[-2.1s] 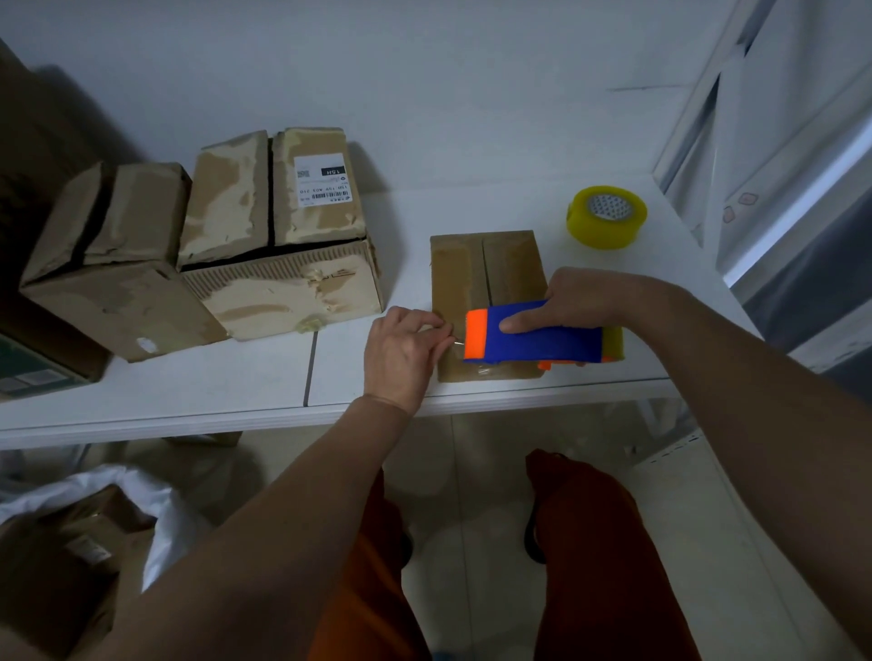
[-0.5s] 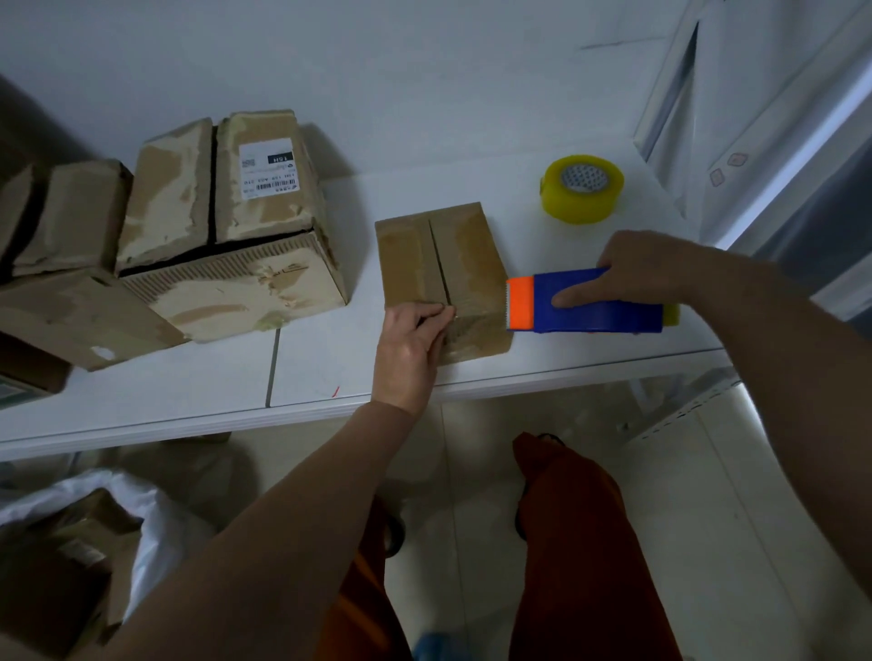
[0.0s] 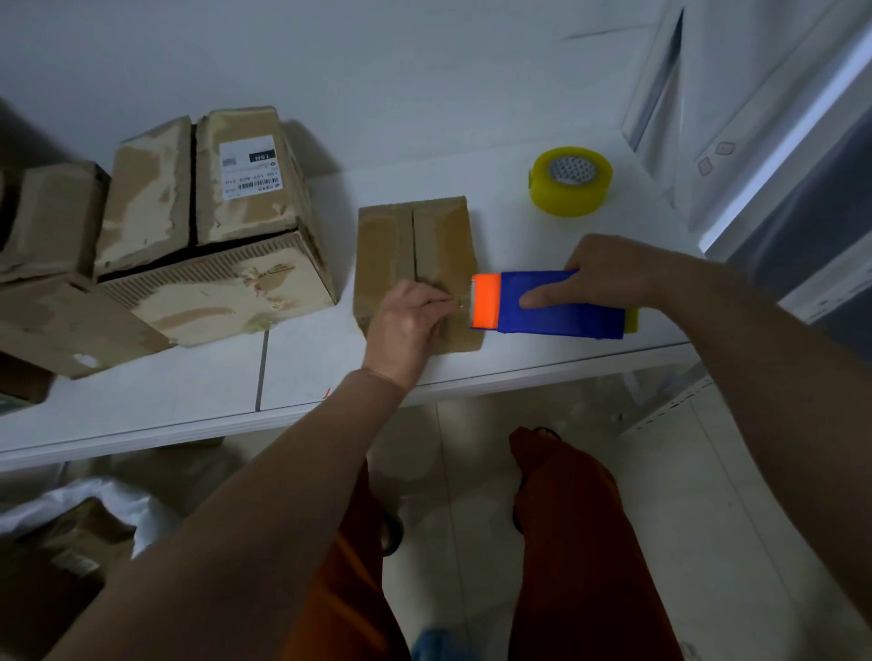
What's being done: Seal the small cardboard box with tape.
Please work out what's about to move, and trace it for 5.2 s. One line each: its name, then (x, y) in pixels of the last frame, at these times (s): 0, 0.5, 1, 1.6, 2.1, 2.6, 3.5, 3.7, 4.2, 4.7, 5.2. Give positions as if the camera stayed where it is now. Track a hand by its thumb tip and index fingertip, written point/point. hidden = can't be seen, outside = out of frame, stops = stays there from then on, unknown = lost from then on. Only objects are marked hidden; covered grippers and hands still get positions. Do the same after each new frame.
small brown cardboard box: (417, 273) (399, 277) (412, 276) (413, 276) (411, 275) (411, 277) (409, 273) (406, 272) (398, 277) (396, 270) (397, 282)
blue and orange tape dispenser: (553, 304) (541, 316) (569, 314) (574, 308) (537, 306) (564, 324) (543, 304) stops
left hand: (440, 308)/(448, 299) (429, 317)/(428, 294) (459, 316)/(457, 291) (470, 311)/(466, 279) (459, 313)/(455, 278) (453, 309)/(455, 280) (456, 302)/(456, 282) (450, 306)/(453, 279) (355, 279)/(337, 257) (348, 280)/(340, 270) (340, 282)/(332, 255)
right hand: (518, 304)/(576, 303) (520, 318)/(581, 314) (531, 315)/(600, 304) (538, 310)/(573, 282) (524, 302)/(534, 266) (549, 314)/(572, 300) (463, 290)/(479, 271) (472, 262)/(452, 284) (443, 258)/(443, 257) (443, 251)/(442, 253) (427, 327)/(430, 267)

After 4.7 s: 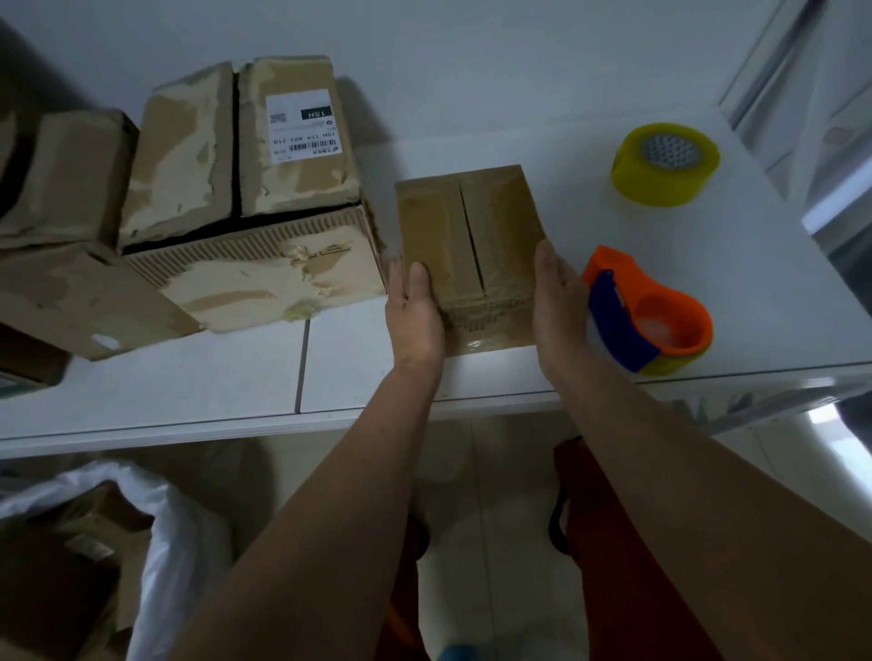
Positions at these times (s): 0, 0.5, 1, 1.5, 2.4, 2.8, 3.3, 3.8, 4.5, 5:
small brown cardboard box: (473, 259) (478, 272) (457, 298) (496, 329) (504, 312) (498, 303) (505, 302) (500, 289) stops
blue and orange tape dispenser: (647, 313) (647, 313) (647, 313) (647, 313) (663, 310) (646, 301) (653, 302) (635, 414) (596, 512) (570, 494)
left hand: (416, 268)/(401, 255) (408, 271)/(399, 236) (558, 344)/(499, 271) (441, 378)/(484, 317) (496, 390)/(530, 319) (550, 362)/(562, 325) (566, 313)/(532, 242) (589, 417)/(600, 379) (488, 421)/(496, 430) (437, 410)/(438, 419)
right hand: (539, 240)/(528, 242) (516, 333)/(521, 259) (580, 324)/(561, 250) (541, 317)/(545, 282) (603, 310)/(606, 350) (598, 316)/(654, 294) (670, 350)/(715, 361) (703, 504)/(682, 465) (628, 643)/(595, 564) (587, 618)/(571, 527)

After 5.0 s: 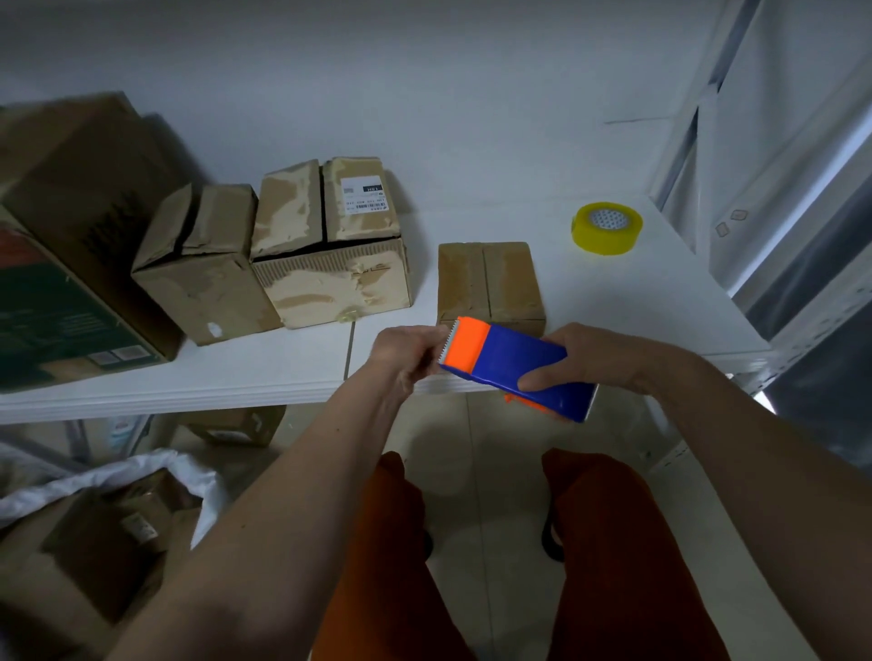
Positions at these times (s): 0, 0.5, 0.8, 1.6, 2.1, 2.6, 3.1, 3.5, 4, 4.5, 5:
blue and orange tape dispenser: (519, 368) (524, 326) (511, 304) (508, 305) (511, 306) (517, 310) (559, 306) (559, 312) (608, 309) (623, 311) (650, 321)
left hand: (446, 339)/(447, 339) (428, 315)/(436, 319) (418, 308)/(429, 314) (422, 311)/(424, 304) (439, 324)/(444, 317) (443, 325)/(441, 319) (458, 314)/(460, 303) (476, 330)/(482, 311) (496, 317)/(501, 299) (523, 342)/(524, 301) (537, 314)/(529, 304)
right hand: (517, 388)/(518, 379) (497, 322)/(529, 336) (476, 307)/(517, 304) (475, 309)/(511, 313) (477, 312)/(513, 314) (487, 318)/(527, 313) (528, 313)/(563, 311) (525, 311)/(567, 316) (575, 308)/(617, 309) (598, 305)/(633, 323) (611, 318)/(661, 319)

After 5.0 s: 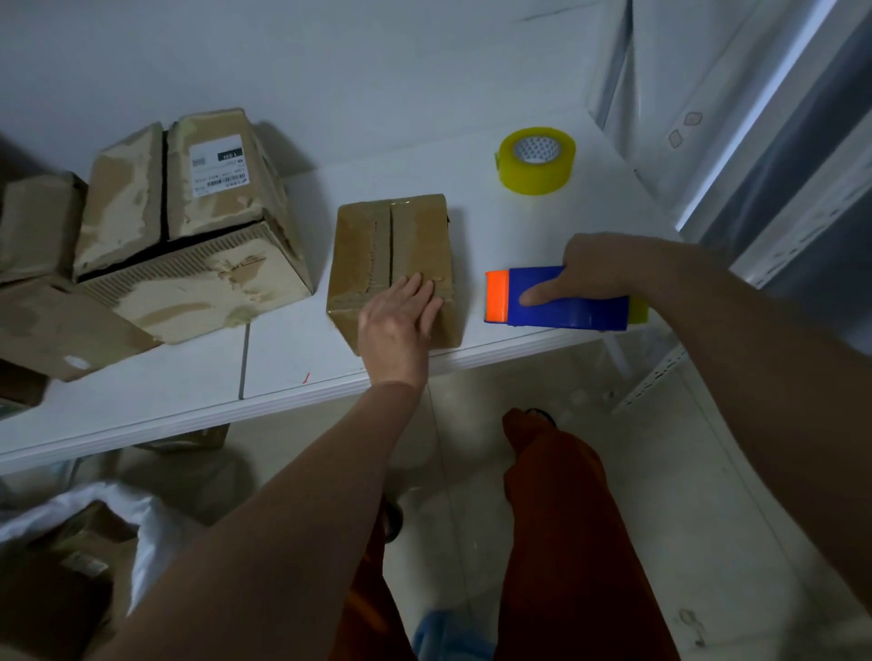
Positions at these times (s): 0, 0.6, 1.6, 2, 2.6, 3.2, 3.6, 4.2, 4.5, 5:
small brown cardboard box: (392, 271) (392, 270) (391, 262) (389, 261) (384, 259) (368, 258) (359, 273) (374, 270) (379, 261) (427, 206)
blue and orange tape dispenser: (563, 298) (508, 293) (522, 271) stops
left hand: (435, 299)/(428, 286) (435, 303)/(428, 287) (433, 296)/(425, 278) (439, 305)/(427, 279) (394, 304)/(387, 262) (377, 273)/(325, 236) (272, 273)/(308, 274) (368, 295)/(320, 261) (377, 297)/(321, 247) (379, 220)/(344, 194)
right hand: (517, 299)/(577, 291) (483, 281)/(508, 252) (470, 261)/(460, 259) (447, 249)/(436, 240) (405, 297)/(404, 255) (421, 237)/(423, 220) (373, 267)/(404, 240) (392, 319)/(416, 257) (403, 294)/(401, 263) (479, 163)/(461, 181)

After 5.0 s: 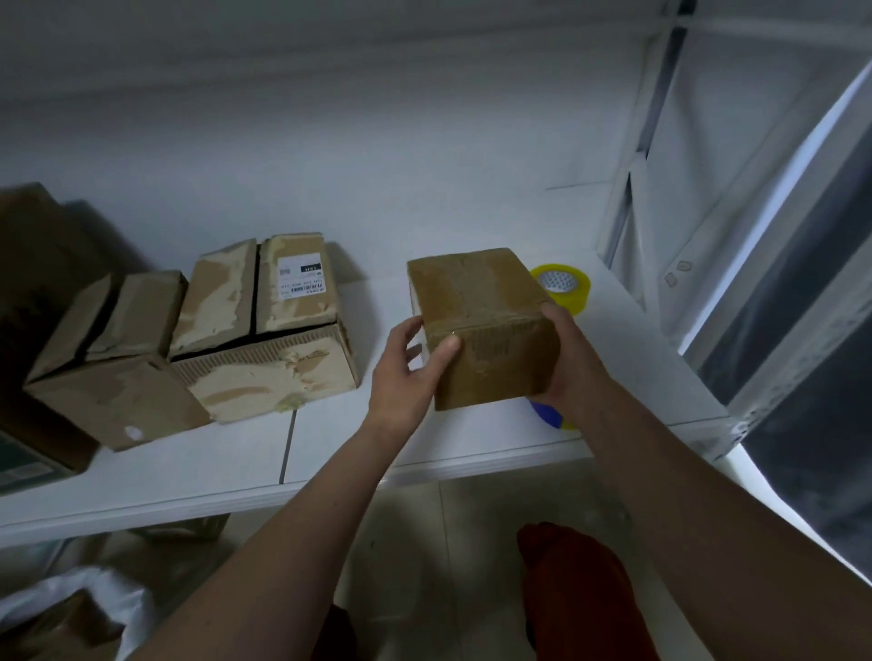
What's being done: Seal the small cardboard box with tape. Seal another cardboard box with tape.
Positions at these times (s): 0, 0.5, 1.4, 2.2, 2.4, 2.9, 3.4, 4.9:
small brown cardboard box: (484, 327) (474, 277) (487, 260) (487, 253) stops
blue and orange tape dispenser: (552, 413) (552, 413) (552, 413) (552, 413) (552, 413) (552, 413) (552, 413) (525, 314)
torn cardboard box with white label: (262, 327) (262, 327) (262, 327) (263, 319) (274, 321) (364, 367) (368, 400) (431, 380)
left hand: (455, 338)/(422, 314) (423, 368)/(406, 350) (416, 352)/(407, 327) (247, 322)/(205, 333) (234, 333)/(211, 333) (397, 435)/(364, 402) (457, 450)/(422, 351) (415, 268)/(415, 275)
right hand: (531, 301)/(511, 310) (503, 252)/(499, 271) (483, 296)/(471, 266) (310, 320)/(315, 300) (335, 322)/(325, 306) (462, 324)/(468, 315) (459, 341)/(470, 313) (544, 346)/(545, 343)

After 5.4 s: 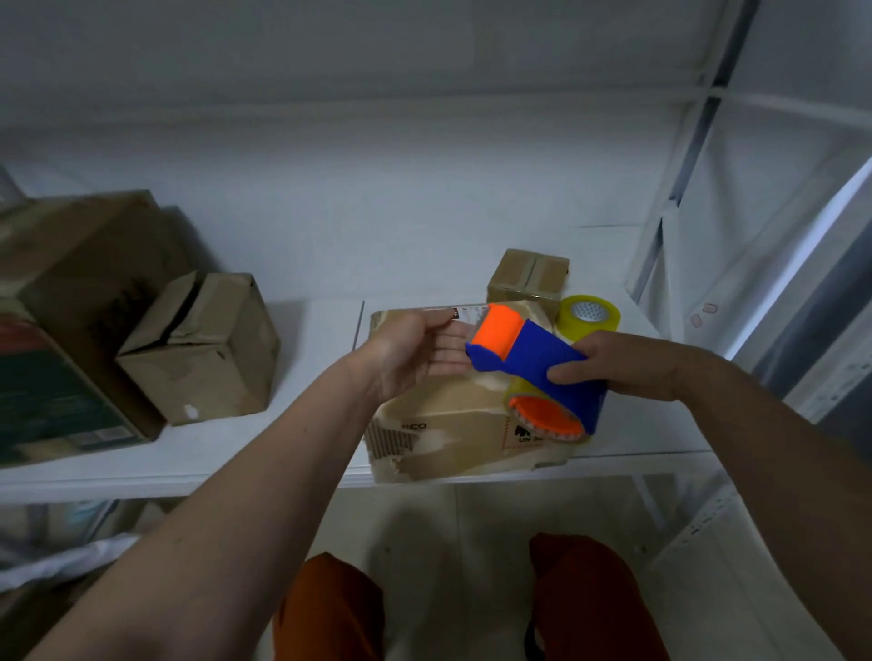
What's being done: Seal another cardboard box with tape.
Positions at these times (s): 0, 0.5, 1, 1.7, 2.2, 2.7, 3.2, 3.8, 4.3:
blue and orange tape dispenser: (540, 371) (506, 391) (475, 355) (438, 325) (433, 331) (435, 331) (437, 329) (494, 324) (497, 326)
torn cardboard box with white label: (466, 395) (466, 395) (466, 395) (466, 395) (466, 395) (466, 395) (477, 381) stops
left hand: (448, 316)/(476, 337) (443, 373)/(447, 378) (381, 344)/(377, 348) (354, 342)/(358, 351) (358, 358)/(367, 368) (365, 379)/(342, 394) (378, 344)/(385, 330) (396, 340)/(395, 321) (474, 417)/(437, 336)
right hand: (546, 379)/(539, 385) (508, 398)/(501, 393) (469, 364)/(476, 363) (411, 322)/(452, 310) (405, 326)/(439, 318) (407, 326)/(440, 317) (410, 319)/(447, 313) (467, 315)/(504, 311) (465, 317)/(502, 308)

